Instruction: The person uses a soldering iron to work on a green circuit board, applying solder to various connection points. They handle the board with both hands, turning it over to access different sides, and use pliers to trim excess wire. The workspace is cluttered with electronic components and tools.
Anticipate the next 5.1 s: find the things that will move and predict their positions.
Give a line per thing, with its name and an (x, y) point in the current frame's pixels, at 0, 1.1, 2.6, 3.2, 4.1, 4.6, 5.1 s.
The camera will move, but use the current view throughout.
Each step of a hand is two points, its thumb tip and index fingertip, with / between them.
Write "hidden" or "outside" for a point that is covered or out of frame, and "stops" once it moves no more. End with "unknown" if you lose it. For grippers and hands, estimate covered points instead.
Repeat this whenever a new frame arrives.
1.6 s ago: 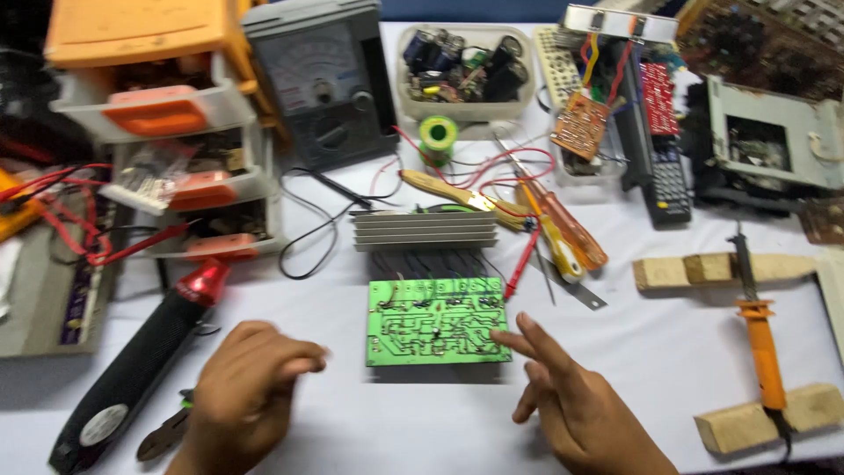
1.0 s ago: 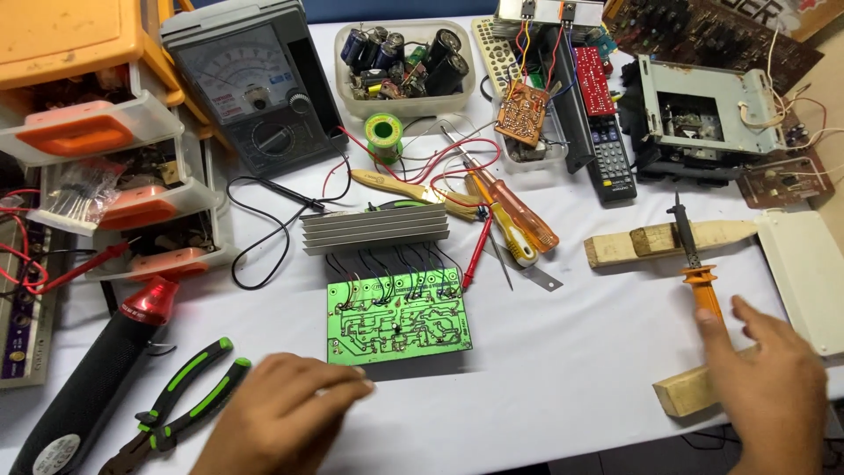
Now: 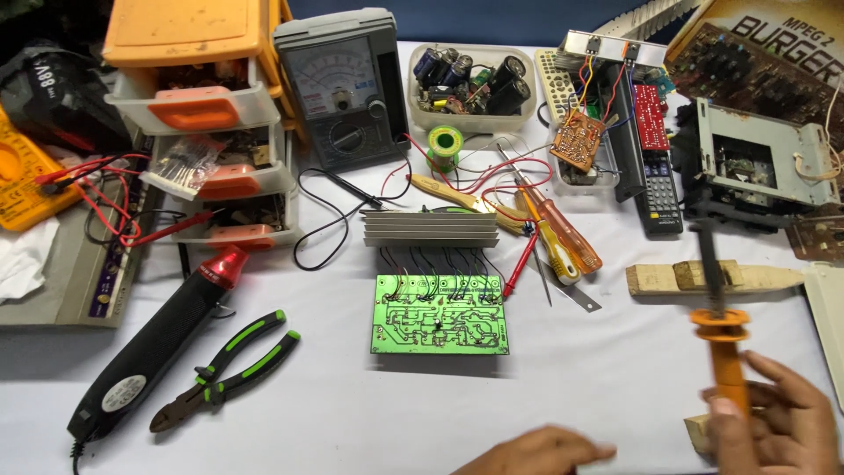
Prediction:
orange soldering iron: (724, 350) (601, 262) (679, 255) (693, 260) (690, 259) (683, 258) (667, 257)
green circuit board with wired heat sink: (439, 314) (439, 314) (440, 322) (419, 384) (443, 302) (429, 299) (430, 299)
left hand: outside/(601, 450) (611, 310)/(629, 308) (408, 266)/(423, 248) (386, 299)/(423, 262) (401, 258)/(414, 222) (382, 230)/(402, 209) (383, 228)/(397, 205)
right hand: (719, 395)/(754, 358) (607, 330)/(654, 289) (702, 295)/(711, 269) (705, 294)/(713, 267) (701, 297)/(710, 270) (703, 298)/(706, 269) (695, 290)/(698, 259)

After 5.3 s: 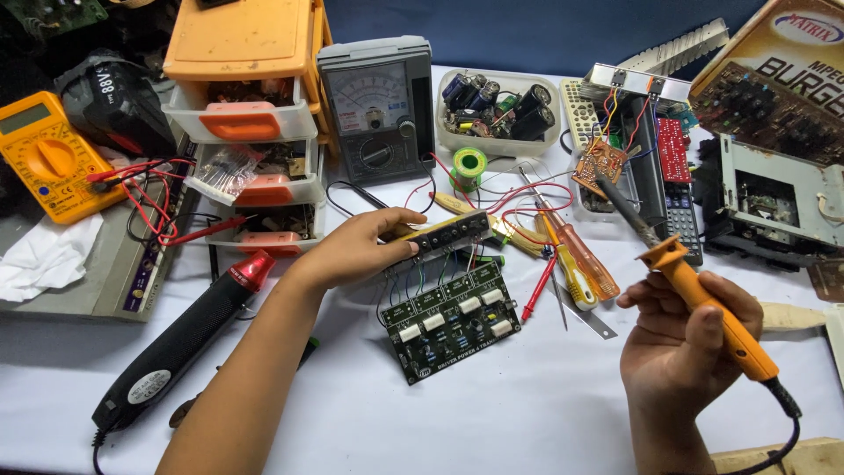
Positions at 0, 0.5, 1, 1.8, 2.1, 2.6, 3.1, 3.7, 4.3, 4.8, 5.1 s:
orange soldering iron: (679, 273) (648, 269) (631, 290) (638, 274) (642, 269) (652, 268) (650, 266) (650, 272) (652, 275) (666, 279) (666, 278)
green circuit board with wired heat sink: (451, 322) (447, 337) (445, 334) (446, 328) (446, 326) (446, 331) (447, 334) (444, 330) (444, 333) (461, 320) (443, 307)
left hand: (413, 247)/(425, 224) (416, 253)/(430, 245) (406, 261)/(412, 239) (398, 275)/(402, 249) (397, 275)/(402, 241) (397, 279)/(402, 246) (397, 280)/(403, 240) (398, 268)/(410, 240) (458, 323)/(472, 337) (483, 306)/(472, 314) (459, 287)/(455, 285)
right hand: (711, 307)/(710, 278) (676, 296)/(674, 272) (645, 306)/(656, 289) (644, 290)/(652, 271) (652, 282)/(654, 260) (686, 279)/(665, 266) (678, 274)/(663, 263) (676, 283)/(667, 269) (675, 284)/(666, 271) (693, 295)/(679, 278) (693, 297)/(681, 278)

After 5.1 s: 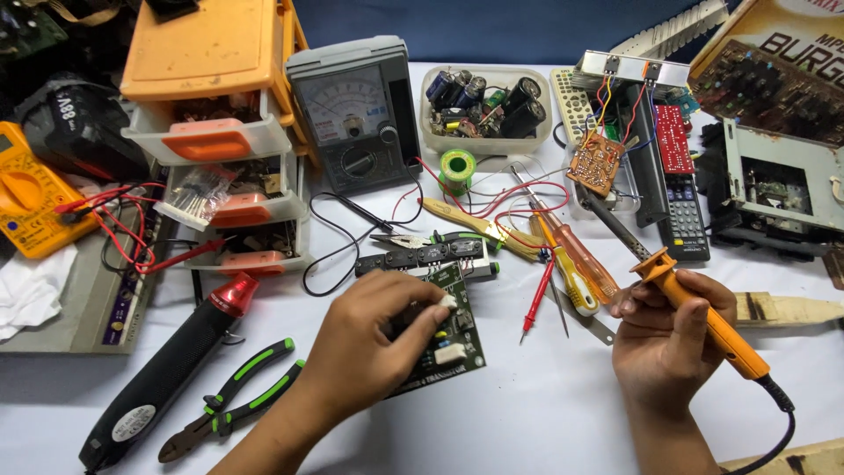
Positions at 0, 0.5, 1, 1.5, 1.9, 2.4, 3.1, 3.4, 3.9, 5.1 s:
orange soldering iron: (669, 282) (670, 286) (679, 289) (688, 291) (669, 295) (601, 312) (553, 334) (548, 333) (544, 335) (540, 335)
green circuit board with wired heat sink: (429, 330) (377, 288) (381, 271) (408, 281) (433, 311) (442, 327) (448, 326) stops
left hand: (444, 308)/(441, 304) (415, 236)/(419, 245) (403, 213)/(419, 206) (373, 246)/(400, 224) (396, 287)/(406, 255) (413, 305)/(412, 280) (413, 309)/(418, 284) (417, 307)/(424, 284) (416, 308)/(423, 286) (416, 309)/(418, 290)
right hand: (698, 304)/(685, 281) (701, 307)/(687, 285) (710, 314)/(695, 289) (720, 315)/(703, 288) (694, 312)/(685, 288) (629, 325)/(618, 303) (570, 346)/(558, 326) (568, 349)/(556, 328) (562, 348)/(550, 327) (559, 348)/(548, 329)

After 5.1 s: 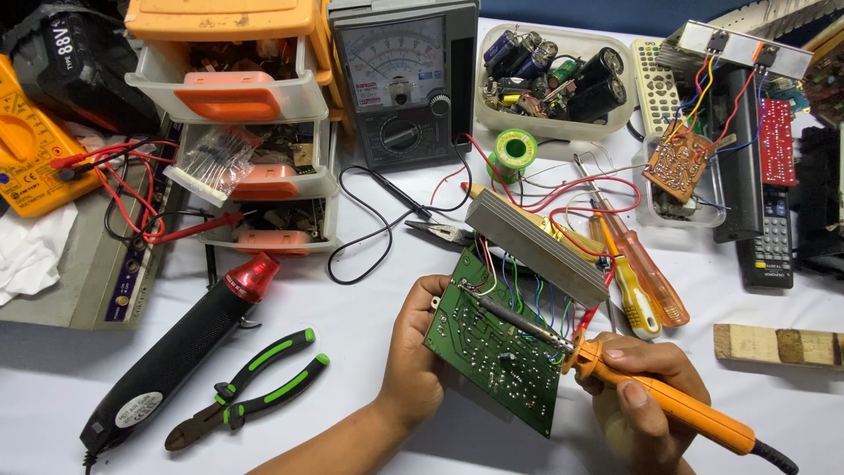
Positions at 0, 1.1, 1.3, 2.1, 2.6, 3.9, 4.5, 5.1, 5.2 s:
orange soldering iron: (605, 368) (605, 369) (606, 369) (604, 369) (606, 369) (703, 360) (672, 372) (680, 374) (681, 379)
green circuit board with wired heat sink: (497, 343) (499, 343) (500, 343) (500, 343) (499, 343) (510, 357) (504, 340) (516, 340) (524, 346)
left hand: (461, 319)/(462, 295) (464, 323)/(464, 293) (463, 318)/(467, 292) (464, 319)/(467, 293) (464, 319)/(466, 291) (482, 311)/(485, 291) (457, 302)/(469, 291) (454, 309)/(467, 293) (463, 317)/(480, 302)
right hand: (630, 389)/(616, 362) (631, 389)/(613, 363) (631, 389)/(614, 361) (630, 389)/(613, 362) (633, 392)/(616, 362) (738, 377)/(731, 358) (704, 391)/(692, 364) (709, 397)/(698, 367) (712, 398)/(700, 368)

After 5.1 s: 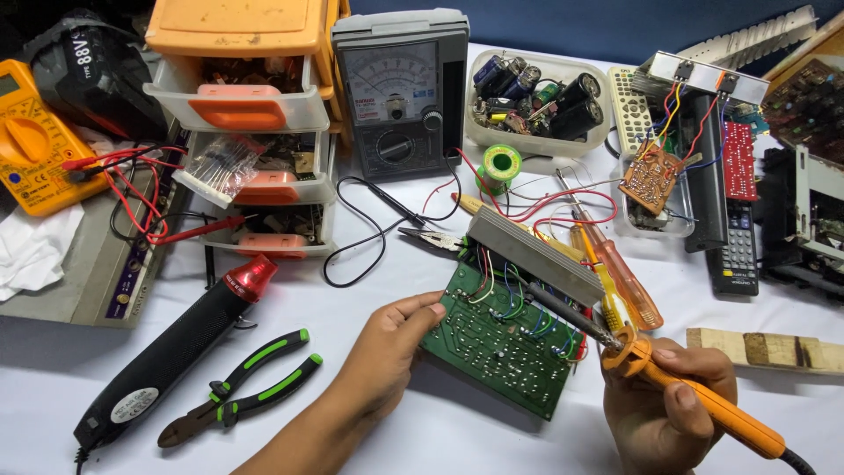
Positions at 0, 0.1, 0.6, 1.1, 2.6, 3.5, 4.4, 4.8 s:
orange soldering iron: (650, 369) (651, 373) (694, 375) (767, 383) (842, 408) (705, 376) (582, 379) (566, 383)
left hand: (442, 310)/(456, 297) (451, 319)/(467, 305) (400, 396)/(400, 333) (308, 360)/(308, 298) (574, 146)/(578, 155) (409, 294)/(409, 295) (416, 326)/(425, 324) (418, 327)/(424, 325)
right hand: (676, 389)/(666, 362) (678, 390)/(668, 364) (729, 403)/(718, 374) (801, 412)/(786, 384) outside (734, 397)/(726, 372) (604, 389)/(592, 369) (587, 389)/(578, 374)

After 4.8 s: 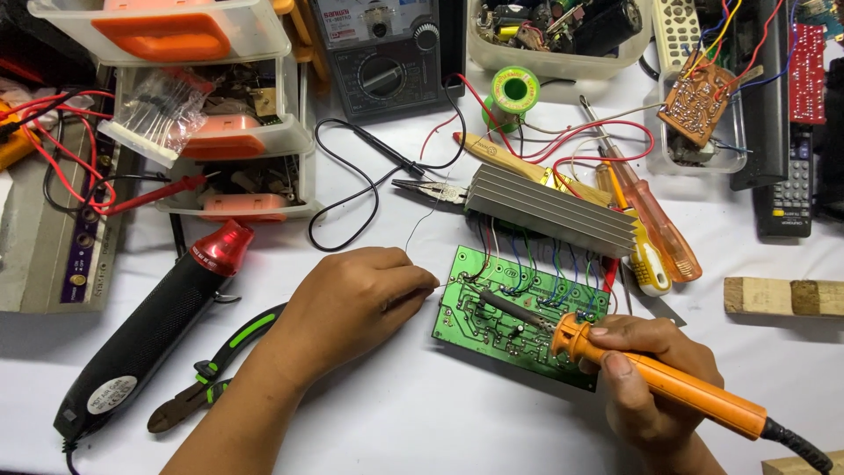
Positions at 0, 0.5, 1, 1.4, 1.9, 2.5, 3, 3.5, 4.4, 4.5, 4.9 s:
orange soldering iron: (591, 347) (578, 350) (577, 354) (576, 353) (575, 353) (583, 355) (625, 366) (710, 346) (831, 332) outside (672, 348)
left hand: (422, 293)/(428, 290) (423, 291)/(426, 290) (425, 290)/(426, 291) (425, 290)/(426, 290) (420, 285)/(426, 282) (417, 282)/(423, 281) (424, 288)/(429, 285) (435, 294)/(443, 284) (427, 276)/(434, 274) (426, 276)/(431, 274) (437, 300)/(442, 295)
right hand: (615, 355)/(603, 336) (599, 358)/(589, 338) (597, 362)/(588, 342) (597, 363)/(589, 341) (597, 364)/(586, 341) (607, 366)/(598, 344) (654, 378)/(642, 355) (747, 360)/(733, 343) outside outside (706, 355)/(689, 344)

